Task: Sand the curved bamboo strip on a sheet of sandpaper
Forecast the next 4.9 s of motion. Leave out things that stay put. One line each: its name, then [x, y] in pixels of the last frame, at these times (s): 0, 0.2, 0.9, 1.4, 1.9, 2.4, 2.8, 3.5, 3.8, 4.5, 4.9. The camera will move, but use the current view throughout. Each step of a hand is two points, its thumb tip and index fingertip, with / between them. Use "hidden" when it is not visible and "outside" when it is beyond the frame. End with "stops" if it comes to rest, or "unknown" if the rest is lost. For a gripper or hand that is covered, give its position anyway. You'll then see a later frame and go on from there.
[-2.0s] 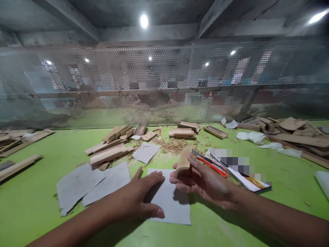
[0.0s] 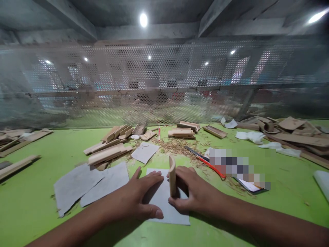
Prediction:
curved bamboo strip: [172, 177] [175, 169] [150, 182] [150, 180] [150, 181] [150, 181] [150, 181] [158, 177] [172, 180] [175, 189] [177, 170]
pale grey sandpaper sheet: [166, 196] [168, 196] [167, 208] [167, 208] [167, 208] [167, 208] [167, 208] [167, 208] [166, 198] [167, 203] [171, 200]
left hand: [167, 219]/[168, 177] [165, 220]/[165, 178] [162, 181]/[157, 188] [161, 182]/[155, 188] [161, 183]/[155, 189] [160, 182]/[156, 190] [161, 182]/[156, 187] [172, 202]/[171, 195] [175, 219]/[175, 184] [171, 236]/[172, 182] [171, 233]/[172, 181]
right hand: [172, 201]/[172, 187] [171, 193]/[178, 183] [201, 174]/[200, 164] [249, 170]/[256, 171] [255, 177]/[255, 176] [257, 179]/[256, 176] [231, 160]/[248, 163] [160, 196]/[160, 181] [166, 210]/[168, 184] [170, 209]/[172, 186] [170, 205]/[171, 185]

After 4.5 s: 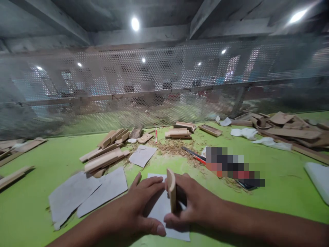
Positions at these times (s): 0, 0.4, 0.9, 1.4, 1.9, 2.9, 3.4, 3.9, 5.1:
curved bamboo strip: [172, 190] [174, 172] [173, 173] [171, 188] [173, 185] [178, 171] [179, 187] [185, 153] [175, 182]
left hand: [169, 238]/[169, 183] [169, 235]/[169, 183] [169, 234]/[169, 183] [169, 232]/[170, 184] [166, 235]/[166, 182] [169, 233]/[166, 183] [168, 233]/[165, 183] [169, 235]/[165, 183] [163, 198]/[172, 183]
right hand: [168, 211]/[169, 188] [168, 207]/[168, 186] [168, 202]/[168, 184] [167, 207]/[167, 187] [170, 203]/[170, 185] [173, 205]/[175, 188] [175, 205]/[175, 188] [172, 169]/[176, 161] [171, 186]/[163, 187]

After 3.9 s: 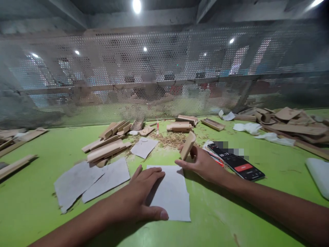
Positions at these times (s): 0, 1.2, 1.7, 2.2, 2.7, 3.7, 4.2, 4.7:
curved bamboo strip: [188, 146] [179, 173] [170, 163] [169, 170] [172, 169] [177, 180] [176, 185] [175, 184]
left hand: [171, 222]/[167, 174] [167, 189]/[176, 174] [151, 159]/[149, 179] [160, 168]/[157, 172] [160, 169]/[163, 173] [163, 210]/[164, 170] stops
right hand: [175, 161]/[179, 154] [174, 177]/[166, 178] [178, 161]/[179, 167] [176, 164]/[181, 171] [183, 163]/[172, 159] [177, 202]/[172, 186] [177, 199]/[174, 185] [176, 195]/[173, 182]

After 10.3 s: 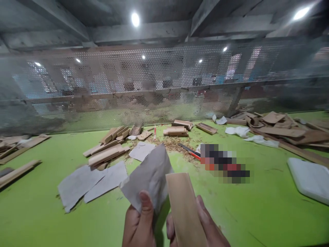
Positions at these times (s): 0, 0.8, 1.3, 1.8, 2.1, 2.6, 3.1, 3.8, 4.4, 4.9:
curved bamboo strip: hidden hidden [168, 186] [170, 188] [169, 193] [169, 194] [170, 183] [171, 192] [170, 181] [174, 160]
pale grey sandpaper sheet: hidden [147, 187] [157, 197] [157, 193] [156, 195] [155, 195] [156, 192] [155, 191] [155, 189] [155, 187]

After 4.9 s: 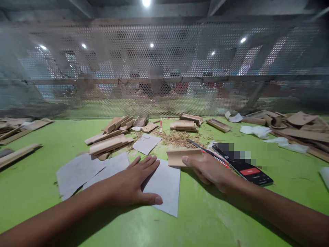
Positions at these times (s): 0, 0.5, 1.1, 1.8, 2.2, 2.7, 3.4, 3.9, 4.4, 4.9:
curved bamboo strip: [184, 157] [178, 183] [180, 184] [189, 179] [190, 208] [190, 203] [186, 171] [186, 199] [187, 181] [191, 171]
left hand: [162, 204]/[159, 161] [162, 203]/[159, 161] [161, 204]/[159, 161] [170, 209]/[172, 167] [169, 210]/[174, 165] [169, 211]/[171, 165] [171, 207]/[171, 166] [170, 209]/[170, 164] [172, 207]/[171, 164] [172, 206]/[171, 163]
right hand: [183, 156]/[184, 171] [178, 189]/[171, 189] [183, 188]/[172, 184] [193, 195]/[173, 180] [196, 203]/[176, 189] [198, 198]/[175, 184] [183, 173]/[176, 175] [187, 195]/[174, 192] [184, 182]/[180, 187] [184, 182]/[184, 192]

